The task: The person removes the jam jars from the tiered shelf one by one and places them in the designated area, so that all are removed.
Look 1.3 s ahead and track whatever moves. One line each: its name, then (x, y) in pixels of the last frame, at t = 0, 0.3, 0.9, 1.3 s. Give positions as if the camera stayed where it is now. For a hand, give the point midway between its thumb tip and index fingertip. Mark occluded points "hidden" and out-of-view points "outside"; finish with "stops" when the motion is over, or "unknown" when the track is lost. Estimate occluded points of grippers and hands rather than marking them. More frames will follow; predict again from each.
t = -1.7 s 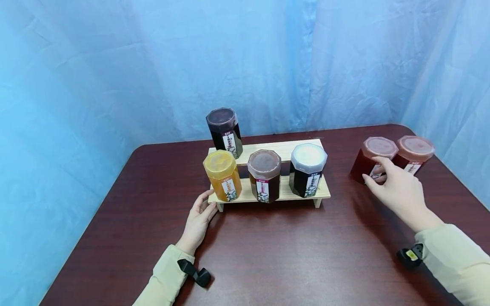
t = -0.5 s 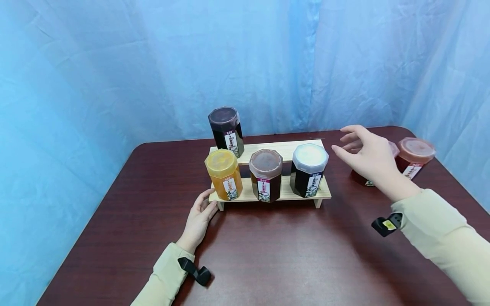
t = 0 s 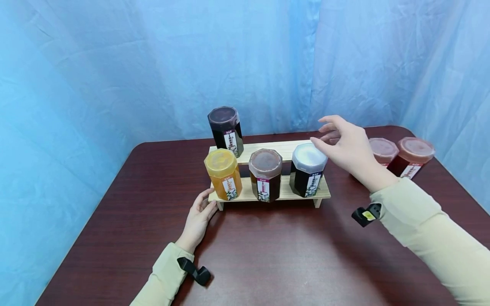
right hand: (317, 131) (302, 130) (272, 119) (254, 115)

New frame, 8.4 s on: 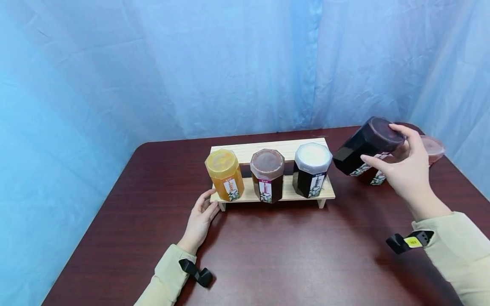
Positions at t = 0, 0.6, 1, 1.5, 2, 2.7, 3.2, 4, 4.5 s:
dark purple jam jar with dark lid: (367, 147) (359, 163) (352, 171) (349, 171) (348, 171) (347, 170) (347, 166) (346, 161) (346, 160)
right hand: (379, 142) (364, 156) (357, 163) (353, 166) (354, 169) (353, 166) (354, 160) (354, 156) (354, 156)

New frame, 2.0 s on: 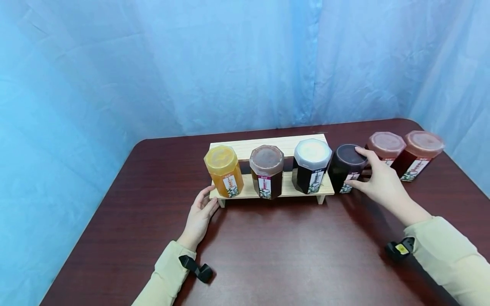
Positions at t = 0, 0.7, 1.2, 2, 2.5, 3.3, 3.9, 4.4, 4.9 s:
dark purple jam jar with dark lid: (348, 167) (347, 166) (346, 162) (345, 157) stops
right hand: (354, 165) (353, 163) (353, 156) (354, 152) (354, 152) (352, 155) (346, 159) (341, 167) (337, 168)

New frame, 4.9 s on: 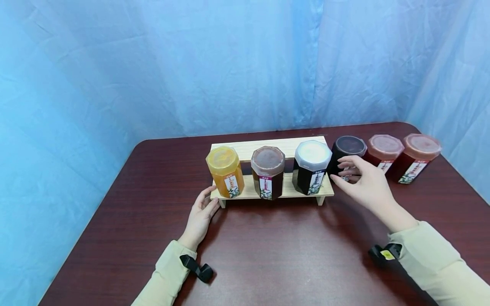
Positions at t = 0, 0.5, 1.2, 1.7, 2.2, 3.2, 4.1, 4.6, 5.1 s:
black jam jar with white lid: (311, 168) (311, 168) (311, 168) (311, 168) (311, 168) (311, 168) (311, 168) (319, 167) (342, 168)
right hand: (337, 169) (334, 165) (319, 166) (318, 167) (317, 167) (317, 167) (317, 167) (327, 166) (351, 168)

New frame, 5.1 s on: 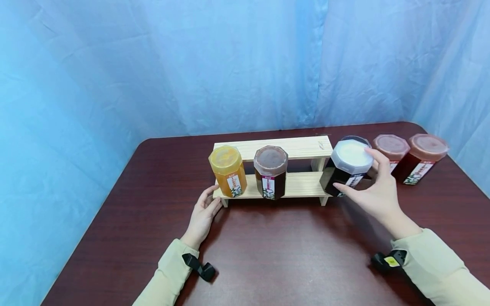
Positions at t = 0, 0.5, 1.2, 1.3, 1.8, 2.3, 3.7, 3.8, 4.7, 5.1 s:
black jam jar with white lid: (346, 168) (365, 174) (383, 180) (386, 181) (395, 185) (409, 189) (437, 187) stops
right hand: (355, 168) (373, 173) (391, 179) (394, 180) (402, 184) (414, 183) (443, 180) stops

